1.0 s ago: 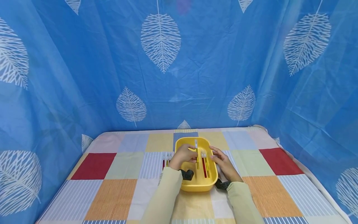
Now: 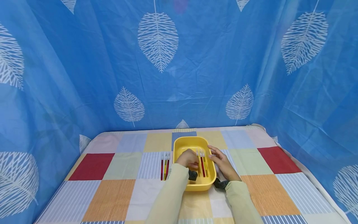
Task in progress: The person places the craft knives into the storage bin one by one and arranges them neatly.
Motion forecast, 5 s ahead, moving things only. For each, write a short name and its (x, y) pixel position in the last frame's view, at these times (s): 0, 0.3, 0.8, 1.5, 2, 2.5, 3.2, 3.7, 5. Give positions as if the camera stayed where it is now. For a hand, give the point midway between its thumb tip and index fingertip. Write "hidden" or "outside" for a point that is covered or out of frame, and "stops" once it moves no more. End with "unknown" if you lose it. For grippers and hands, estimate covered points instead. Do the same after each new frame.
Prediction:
left hand: (200, 161) (202, 162) (202, 160) (201, 153) (199, 152) (193, 150) (179, 144) (170, 144) (161, 158)

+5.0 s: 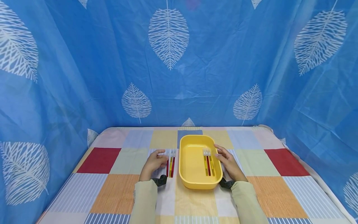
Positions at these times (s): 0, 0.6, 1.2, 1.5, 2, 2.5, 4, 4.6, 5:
red craft knife with clear cap: (168, 164) (168, 164) (168, 164) (168, 163) (167, 160) (168, 153) (185, 149) (192, 149) (197, 148)
left hand: (167, 155) (168, 162) (170, 164) (170, 163) (168, 158) (169, 152) (186, 147) (193, 146) (198, 146)

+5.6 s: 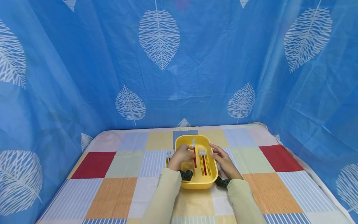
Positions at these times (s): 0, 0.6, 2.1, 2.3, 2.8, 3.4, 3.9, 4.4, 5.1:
red craft knife with clear cap: (195, 154) (197, 158) (199, 163) stops
left hand: (197, 153) (199, 160) (201, 158) (202, 158) (202, 152) (192, 147) (180, 144) (171, 145) (166, 157)

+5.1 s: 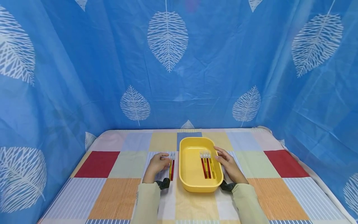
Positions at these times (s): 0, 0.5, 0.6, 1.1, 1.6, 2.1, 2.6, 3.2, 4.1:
yellow craft knife with clear cap: (171, 167) (171, 167) (171, 167) (171, 167) (171, 167) (169, 166) (168, 162) (170, 156) (177, 153)
left hand: (171, 158) (172, 163) (172, 163) (172, 163) (171, 163) (169, 162) (168, 156) (170, 150) (177, 146)

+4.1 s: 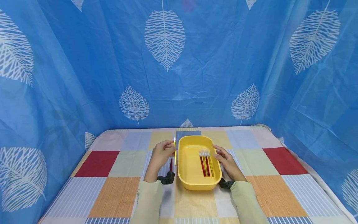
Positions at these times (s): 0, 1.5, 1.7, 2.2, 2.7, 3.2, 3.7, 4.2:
yellow craft knife with clear cap: (175, 152) (192, 152) (193, 152) (195, 153) (198, 155) (198, 162) (201, 165) (200, 165)
left hand: (176, 144) (193, 147) (194, 147) (196, 148) (198, 150) (198, 160) (203, 162) (200, 156)

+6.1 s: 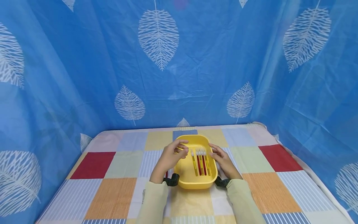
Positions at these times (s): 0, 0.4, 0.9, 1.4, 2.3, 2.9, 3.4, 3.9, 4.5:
red craft knife with clear cap: (167, 174) (167, 174) (167, 174) (167, 174) (167, 174) (167, 174) (163, 166) (162, 164) (161, 155)
left hand: (190, 147) (183, 145) (175, 145) (170, 147) (168, 159) (169, 164) (168, 164) (166, 162) (165, 154)

